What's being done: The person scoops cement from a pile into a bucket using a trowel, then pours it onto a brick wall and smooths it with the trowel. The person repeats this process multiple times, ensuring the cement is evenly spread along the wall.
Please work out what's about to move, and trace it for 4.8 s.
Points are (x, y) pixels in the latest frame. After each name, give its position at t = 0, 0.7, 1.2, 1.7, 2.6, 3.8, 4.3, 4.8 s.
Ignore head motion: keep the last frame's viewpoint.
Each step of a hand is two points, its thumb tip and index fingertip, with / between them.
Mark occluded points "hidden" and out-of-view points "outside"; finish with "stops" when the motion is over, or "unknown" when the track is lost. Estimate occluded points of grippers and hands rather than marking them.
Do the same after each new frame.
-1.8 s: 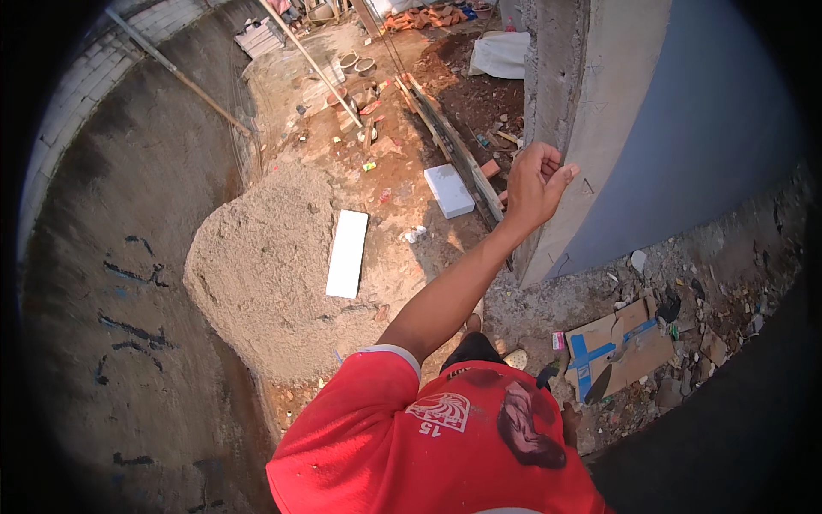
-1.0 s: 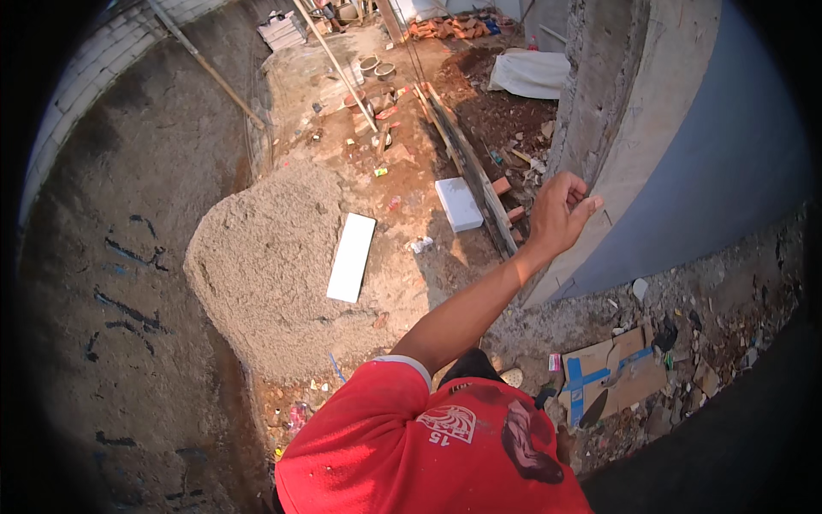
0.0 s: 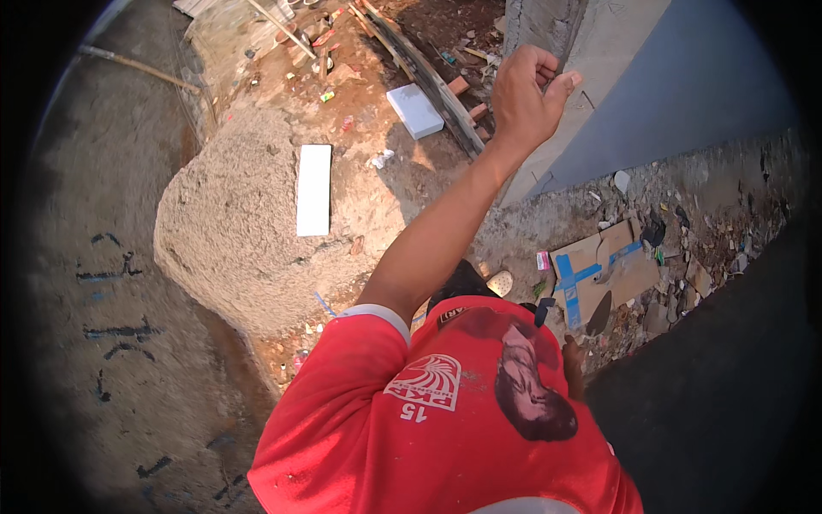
pointed steel trowel with wooden handle: (596, 321) (587, 321) (556, 273) (504, 177) (492, 189) (402, 122) (399, 130) (430, 126)
left hand: (576, 81)/(550, 68) (538, 95)/(509, 77) (374, 299)/(373, 303) (332, 228)/(332, 240) (313, 232)/(314, 237) (291, 222)/(294, 227) (294, 224)/(294, 229) (294, 203)/(294, 206)
right hand: (565, 336)/(573, 340) (559, 336)/(568, 342) (543, 305)/(561, 294) (490, 212)/(514, 202) (475, 214)/(496, 209) (385, 149)/(404, 148) (380, 157)/(396, 159) (398, 146)/(418, 154)

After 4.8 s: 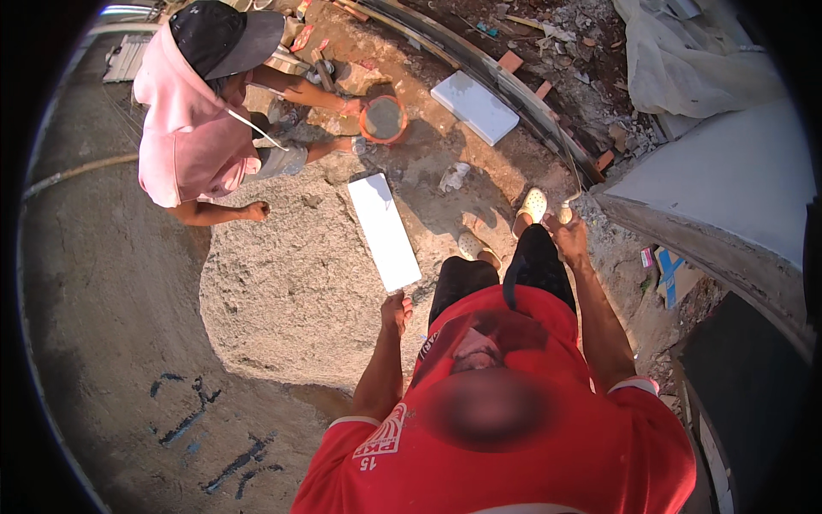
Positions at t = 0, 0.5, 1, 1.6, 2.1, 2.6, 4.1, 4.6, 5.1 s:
pointed steel trowel with wooden handle: (574, 177) (565, 162) (430, 107) (398, 142) (411, 120) (605, 99) (601, 158) (617, 132) (606, 104)
orange plastic bucket: (383, 118) (383, 118) (383, 118) (395, 101) (412, 94) (508, 131) (573, 161) (571, 144) (560, 114)
left hand: (401, 290)/(403, 294) (413, 230)/(413, 237) (373, 234)/(375, 241) (344, 233)/(347, 241) (369, 165)/(382, 171) (523, 157)/(541, 167) (535, 182)/(546, 184) (534, 169)/(548, 171) (527, 137)/(538, 138)
right hand: (546, 216)/(560, 212) (556, 184)/(559, 185) (438, 138)/(445, 123) (426, 150)/(427, 148) (426, 146)/(432, 144) (535, 147)/(543, 157) (587, 181)/(592, 179) (594, 157)/(599, 160) (586, 117)/(590, 124)

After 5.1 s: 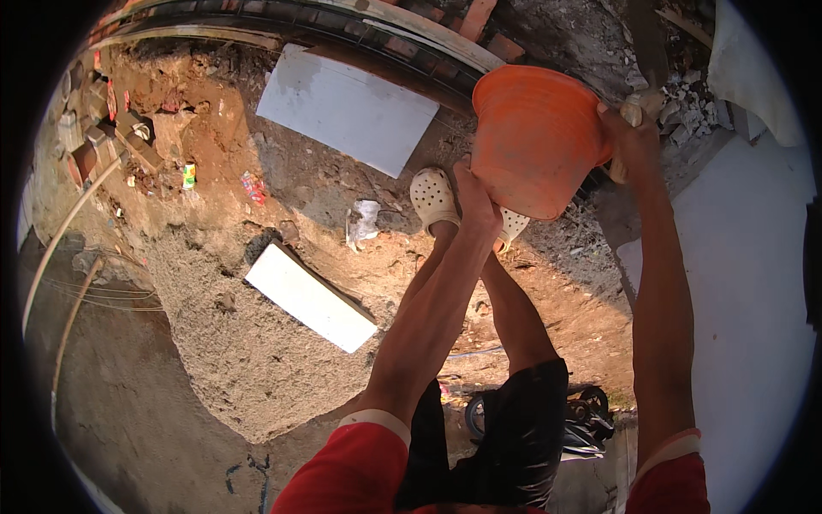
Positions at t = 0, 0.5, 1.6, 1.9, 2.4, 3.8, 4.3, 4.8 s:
pointed steel trowel with wooden handle: (649, 71) (687, 100) (675, 82) (274, 212) (513, 147) (576, 166) (596, 190) (593, 190)
orange plastic bucket: (537, 141) (570, 163) (510, 64) (333, 177) (312, 243) (362, 224) stops
left hand: (461, 154)/(485, 142) (500, 176)/(522, 170) (400, 51)/(416, 59) (247, 275)/(272, 250) (258, 273)/(278, 268) (412, 272)/(409, 223) (405, 236)/(408, 197) (397, 231)/(404, 195)
right hand: (599, 104)/(605, 109) (643, 137)/(644, 139) (607, 86)/(601, 94) (346, 298)/(350, 268) (511, 199)/(537, 176) (590, 209)/(597, 189) (600, 236)/(610, 222) (597, 231)/(606, 222)

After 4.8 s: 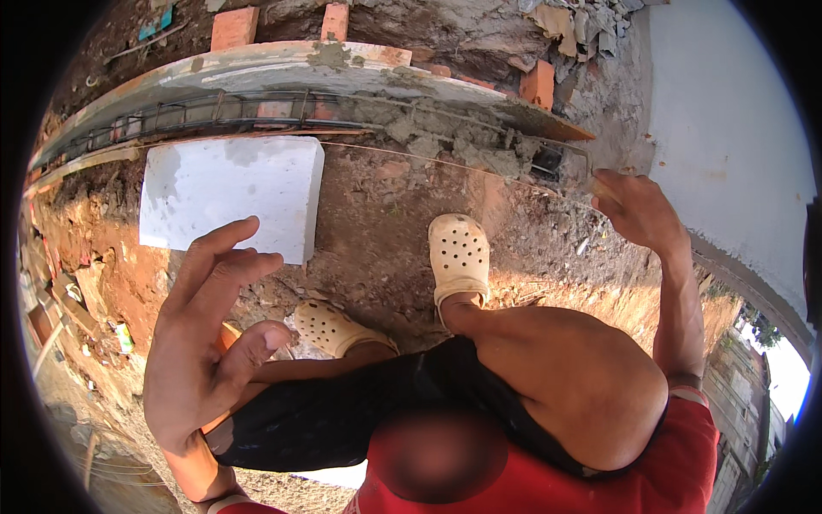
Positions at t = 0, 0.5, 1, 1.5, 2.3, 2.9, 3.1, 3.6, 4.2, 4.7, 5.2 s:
pointed steel trowel with wooden handle: (563, 152) (499, 135) (462, 121) (471, 128) (475, 145) (477, 123) (527, 138) (577, 160) (559, 172) (541, 158) (556, 148)
left hand: (285, 337)/(268, 267) (300, 334)/(285, 265) (277, 348)/(266, 285) (275, 339)/(265, 275) (278, 345)/(265, 279) (283, 340)/(264, 276) (277, 346)/(258, 283) (284, 343)/(261, 280) (286, 341)/(270, 280) (284, 344)/(267, 283) (289, 340)/(268, 275)
right hand: (599, 198)/(601, 182) (544, 173)/(542, 159) (493, 146)/(506, 152) (520, 155)/(518, 136) (526, 172)/(520, 144) (507, 143)/(514, 142) (575, 168)/(569, 157) (607, 200)/(606, 190) (598, 202)/(596, 202) (564, 179)/(568, 182) (588, 179)/(595, 174)

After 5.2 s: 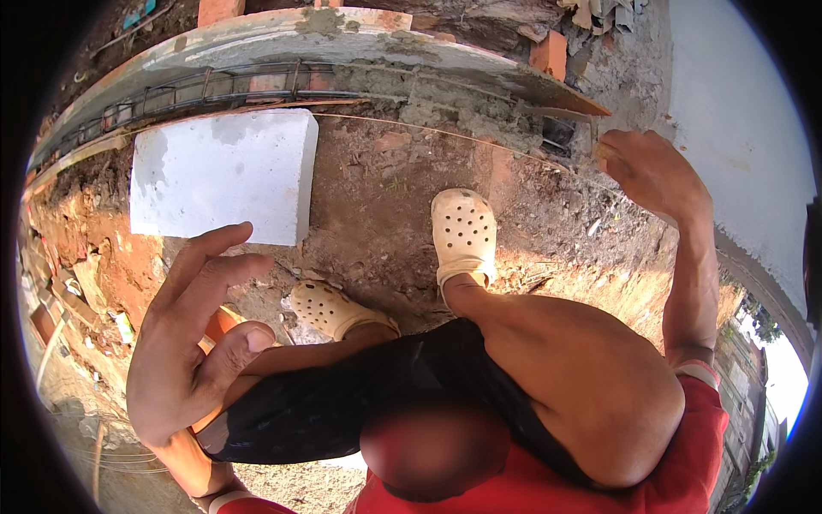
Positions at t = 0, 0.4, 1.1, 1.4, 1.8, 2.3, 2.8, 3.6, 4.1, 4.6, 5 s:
pointed steel trowel with wooden handle: (572, 122) (487, 103) (456, 87) (385, 82) (371, 50) (356, 77) (466, 88) (493, 96) (449, 85) (447, 88) (476, 88)
left hand: (272, 340)/(250, 265) (268, 342)/(246, 269) (260, 338)/(253, 269) (267, 331)/(255, 270) (267, 345)/(256, 280) (258, 356)/(252, 290) (268, 354)/(250, 294) (270, 352)/(255, 289) (279, 319)/(267, 261) (275, 324)/(263, 263) (273, 327)/(261, 265)
right hand: (605, 158)/(612, 153) (508, 126)/(518, 126) (514, 119)/(511, 104) (419, 110)/(425, 100) (485, 36)/(451, 12) (403, 57)/(390, 58) (535, 57)/(528, 48) (528, 73)/(520, 70) (492, 82)/(487, 80) (483, 85)/(477, 83) (510, 80)/(503, 78)

